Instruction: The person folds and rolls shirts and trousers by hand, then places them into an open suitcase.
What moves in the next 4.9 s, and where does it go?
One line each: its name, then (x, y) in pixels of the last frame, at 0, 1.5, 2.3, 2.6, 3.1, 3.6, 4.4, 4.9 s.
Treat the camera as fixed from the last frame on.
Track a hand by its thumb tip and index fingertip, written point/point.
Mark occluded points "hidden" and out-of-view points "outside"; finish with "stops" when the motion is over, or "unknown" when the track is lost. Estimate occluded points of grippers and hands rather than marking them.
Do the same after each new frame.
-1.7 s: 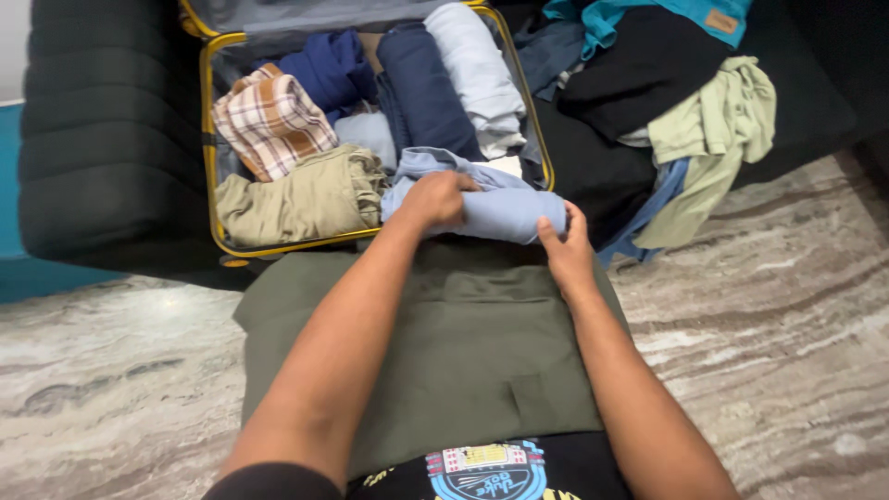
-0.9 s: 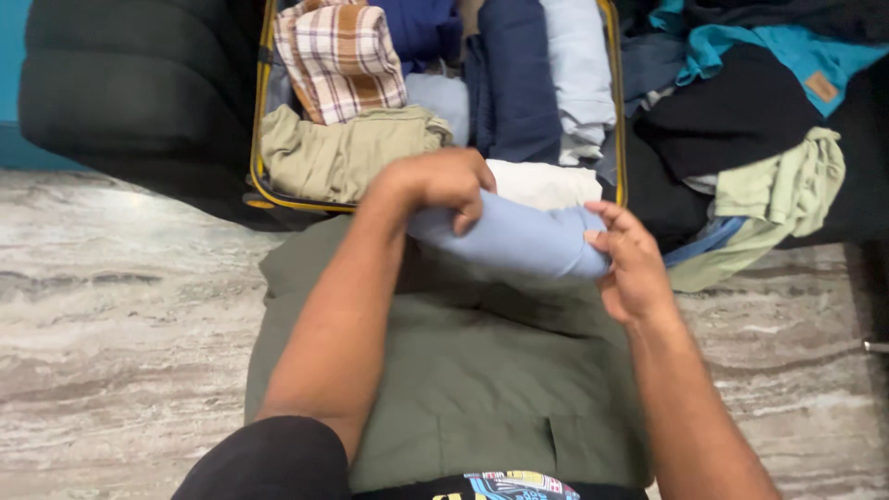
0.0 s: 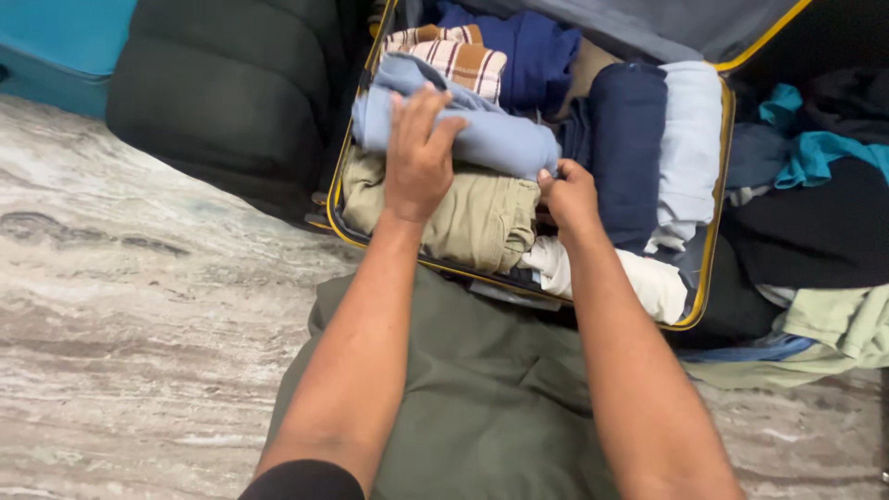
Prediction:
pale green polo shirt: (833, 331) (833, 331) (833, 331) (833, 331) (856, 338) outside (643, 251) (605, 244)
left hand: (446, 138)/(459, 120) (645, 296)/(690, 237) (702, 293)/(706, 287) (704, 295)/(706, 289) (700, 292)/(706, 288) (762, 264)/(776, 274) (460, 180)/(452, 149) (633, 217)/(656, 174)
right hand: (538, 173)/(539, 167) (745, 333)/(750, 318) (793, 302)/(819, 300) (814, 308)/(803, 310) (824, 290)/(812, 294) (763, 336)/(772, 349) (728, 393)/(742, 377) (658, 333)/(660, 315)

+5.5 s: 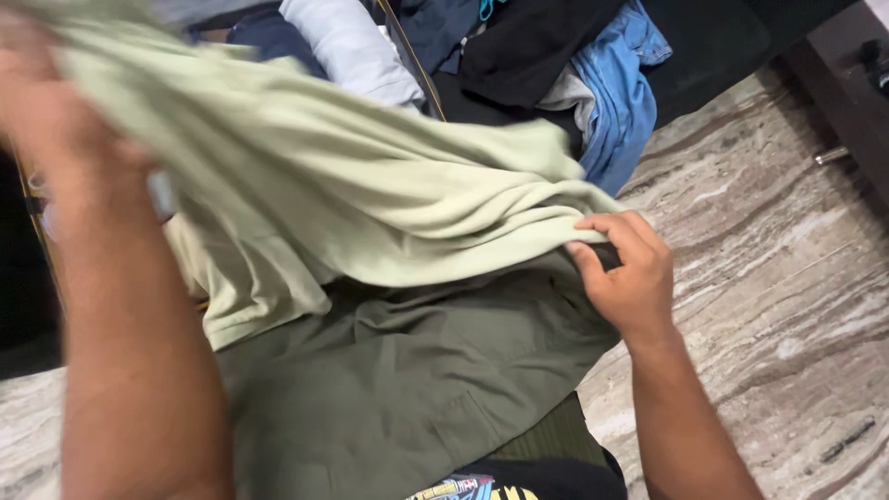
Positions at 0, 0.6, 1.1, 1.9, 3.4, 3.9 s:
pale green polo shirt: (347, 187) (284, 225) (253, 274) (252, 330) (263, 362) (270, 339)
left hand: (128, 61)/(95, 54) (189, 260)/(166, 257) (17, 315)/(11, 312) (8, 433)/outside (133, 224)/(129, 171) outside
right hand: (570, 244)/(581, 228) (573, 228)/(574, 229) (512, 322)/(516, 278) (582, 345)/(572, 323) (461, 187)/(464, 180) (482, 132)/(493, 128)

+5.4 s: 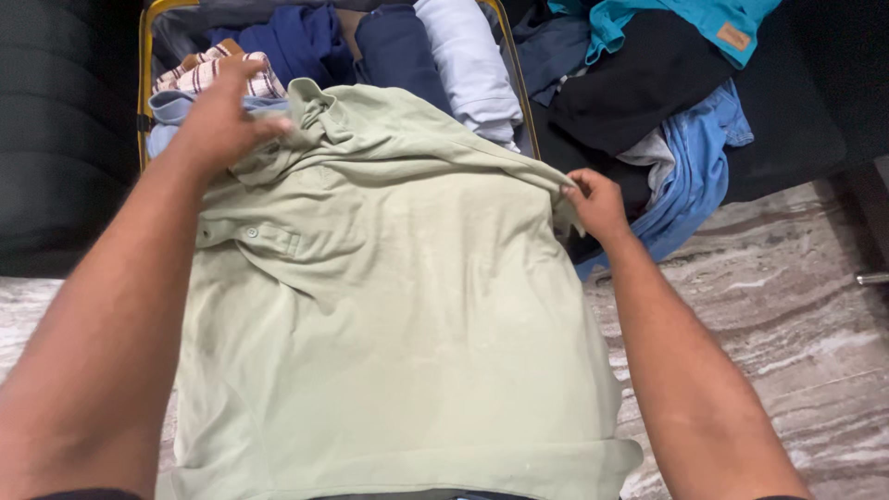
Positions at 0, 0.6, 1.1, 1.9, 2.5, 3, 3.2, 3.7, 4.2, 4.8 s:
pale green polo shirt: (403, 306) (426, 303) (411, 275) (391, 287) (383, 284) (395, 289) (396, 283) (399, 275) (392, 283) (384, 283)
left hand: (287, 128)/(260, 74) (342, 125)/(312, 90) (213, 48)/(208, 41) (211, 249)/(192, 216) (205, 239)/(194, 229) (230, 248)/(212, 230) (234, 245)/(224, 236) (246, 237)/(236, 209) (230, 235)/(221, 215) (238, 235)/(235, 224)
right hand: (563, 188)/(565, 181) (622, 134)/(621, 128) (616, 121)/(618, 120) (355, 172)/(351, 150) (224, 234)/(229, 214) (243, 217)/(253, 214) (235, 225)/(255, 211) (267, 197)/(269, 193) (271, 187)/(274, 185) (268, 204)/(269, 202)

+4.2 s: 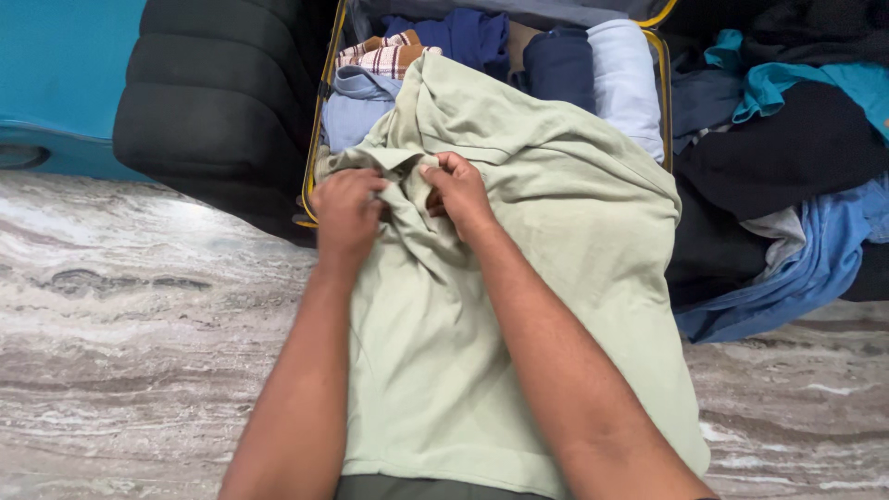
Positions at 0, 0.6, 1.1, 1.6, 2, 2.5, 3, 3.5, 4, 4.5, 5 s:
left hand: (382, 204)/(384, 185) (399, 207)/(399, 196) (414, 192)/(399, 184) (404, 193)/(404, 179) (399, 196)/(395, 187) (398, 201)/(395, 190) (401, 201)/(391, 186) (396, 196)/(388, 184) (401, 191)/(392, 181) (375, 192)/(343, 151) (348, 192)/(322, 156)
right hand: (423, 169)/(425, 167) (416, 184)/(416, 182) (422, 187)/(413, 188) (426, 193)/(415, 191) (425, 196)/(414, 194) (413, 202)/(411, 197) (407, 205)/(407, 199) (406, 199)/(406, 189) (407, 203)/(414, 198) (554, 143)/(556, 143) (716, 439)/(719, 418)

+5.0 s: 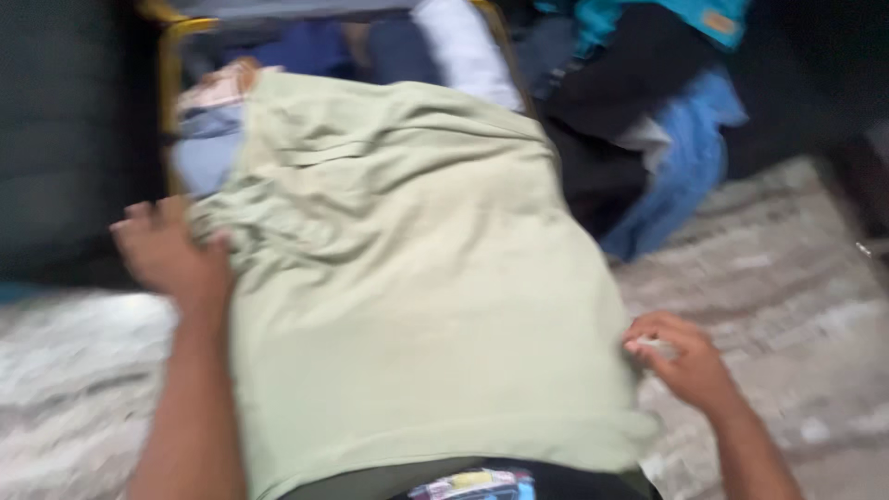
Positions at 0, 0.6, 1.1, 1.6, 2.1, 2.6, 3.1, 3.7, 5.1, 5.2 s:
pale green polo shirt: (424, 278) (435, 279) (460, 287) (433, 250) (412, 253) (423, 258) (426, 241) (403, 245) (419, 287) (418, 300)
left hand: (227, 235)/(185, 208) (245, 479)/(243, 448) (123, 489)/(118, 476) (290, 311)/(262, 254) (173, 327)/(172, 307) (307, 230)/(292, 199) (277, 196)/(257, 169) (299, 94)/(290, 63) (185, 319)/(191, 307) (197, 359)/(201, 342)
right hand: (627, 357)/(626, 337) (661, 440)/(659, 422) (782, 393)/(762, 404) (682, 332)/(646, 300) (713, 316)/(690, 305) (659, 264)/(662, 246) (584, 224)/(581, 212) (571, 159)/(573, 131) (687, 318)/(670, 299) (674, 361)/(654, 341)

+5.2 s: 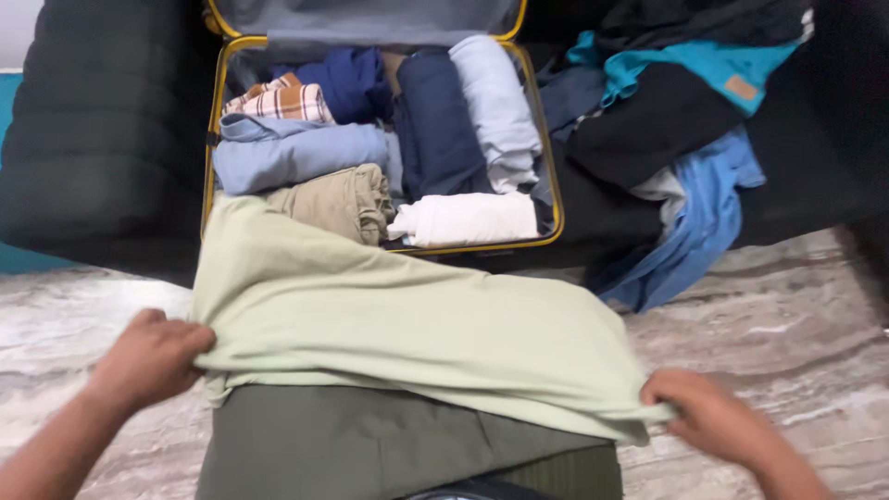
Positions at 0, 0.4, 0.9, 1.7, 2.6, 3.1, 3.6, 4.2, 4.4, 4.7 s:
pale green polo shirt: (417, 326) (428, 342) (421, 347) (449, 319) (508, 238) (500, 230) (511, 212) (545, 240) (545, 243) (536, 241)
dark olive green garment: (389, 442) (389, 442) (389, 442) (389, 442) (389, 442) (389, 442) (389, 442) (438, 409) (441, 418) (415, 416)
left hand: (201, 358)/(207, 343) (217, 311)/(217, 301) (278, 272)/(242, 264) (293, 199)/(289, 170) unknown
right hand: (669, 420)/(649, 396) (663, 390)/(660, 375) (566, 340)/(585, 318) (620, 341)/(632, 343) (634, 443)/(633, 412) (619, 396)/(611, 365) (628, 371)/(622, 352) (703, 408)/(679, 391) (701, 449)/(682, 429) (633, 446)/(638, 421)

